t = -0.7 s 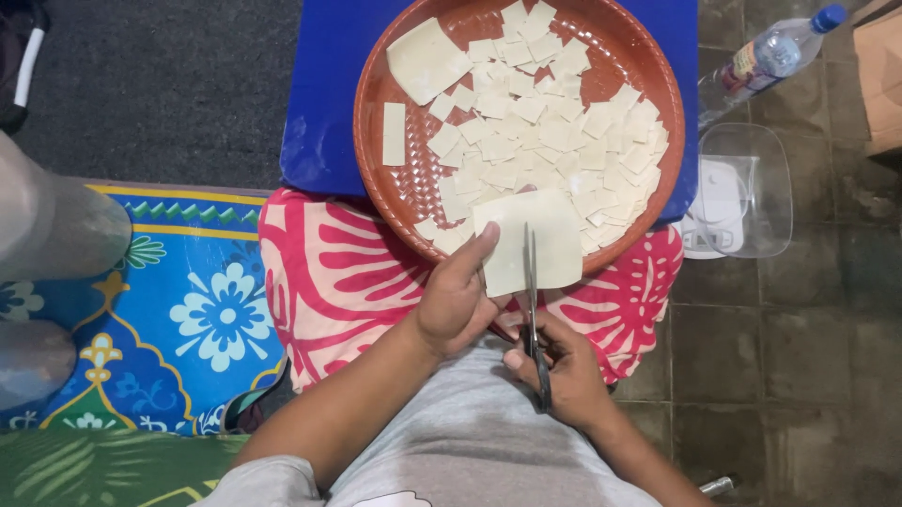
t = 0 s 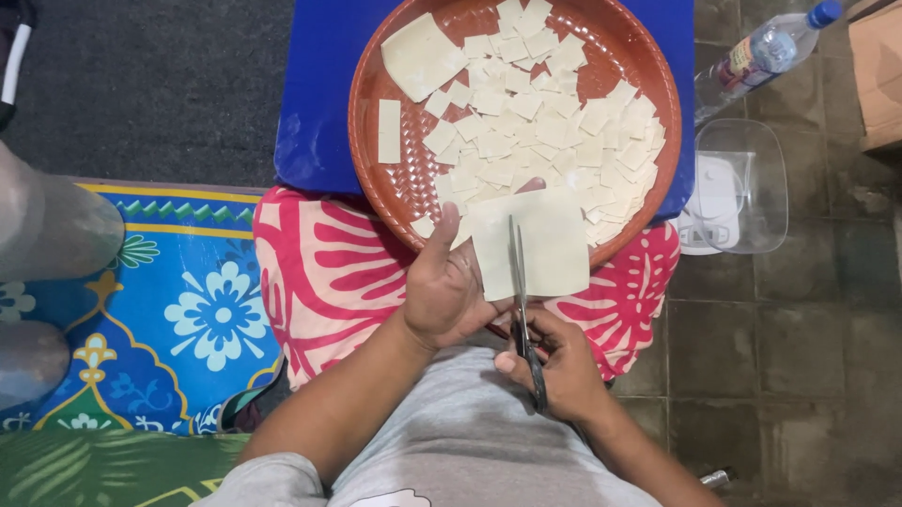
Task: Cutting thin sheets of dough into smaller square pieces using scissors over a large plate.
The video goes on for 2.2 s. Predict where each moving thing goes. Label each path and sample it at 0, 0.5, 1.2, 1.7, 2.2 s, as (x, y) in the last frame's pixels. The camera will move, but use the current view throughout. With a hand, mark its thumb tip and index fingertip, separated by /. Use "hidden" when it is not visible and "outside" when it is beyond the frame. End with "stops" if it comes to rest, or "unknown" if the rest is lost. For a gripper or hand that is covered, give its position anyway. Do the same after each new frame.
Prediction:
square dough sheet: (530, 244) (522, 247) (477, 164) (500, 192) (506, 204)
left hand: (449, 205)/(539, 193) (461, 196)/(538, 175) (397, 122)/(476, 83) (423, 152)/(499, 114) (437, 160)/(510, 126)

